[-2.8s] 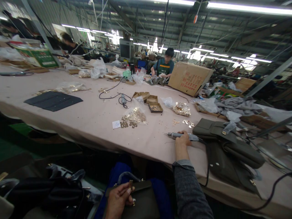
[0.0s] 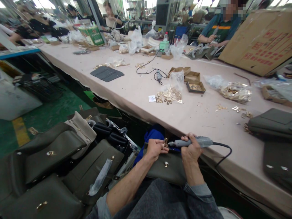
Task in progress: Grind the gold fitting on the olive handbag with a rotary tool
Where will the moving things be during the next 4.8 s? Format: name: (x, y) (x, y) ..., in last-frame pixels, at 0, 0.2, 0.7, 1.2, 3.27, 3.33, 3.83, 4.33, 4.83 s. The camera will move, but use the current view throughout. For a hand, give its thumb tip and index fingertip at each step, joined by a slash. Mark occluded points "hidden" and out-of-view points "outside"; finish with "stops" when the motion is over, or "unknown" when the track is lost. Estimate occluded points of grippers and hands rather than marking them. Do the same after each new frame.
gray corded rotary tool: (192, 143) (192, 143) (192, 144) (193, 144) hidden (187, 148) stops

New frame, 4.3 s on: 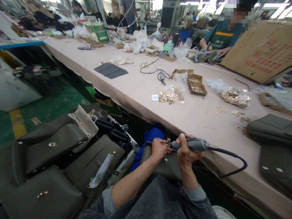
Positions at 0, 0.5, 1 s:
gray corded rotary tool: (190, 145) (189, 145) (184, 148)
right hand: (183, 134)/(183, 138) (182, 134)/(182, 137) (174, 137)/(175, 140)

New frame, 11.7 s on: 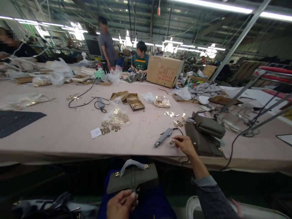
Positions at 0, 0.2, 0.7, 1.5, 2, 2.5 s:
small gold metal plate: (172, 142) (158, 163) (134, 194) (135, 200) (135, 203) (135, 206)
left hand: (138, 189)/(135, 191) (138, 190)/(137, 193) (136, 195)/(138, 192) (136, 199)/(138, 195) stops
right hand: (173, 139)/(173, 139) (157, 160)/(156, 157) (134, 189)/(133, 193) (135, 192)/(133, 196) (134, 194)/(134, 198) (134, 193)/(134, 195)

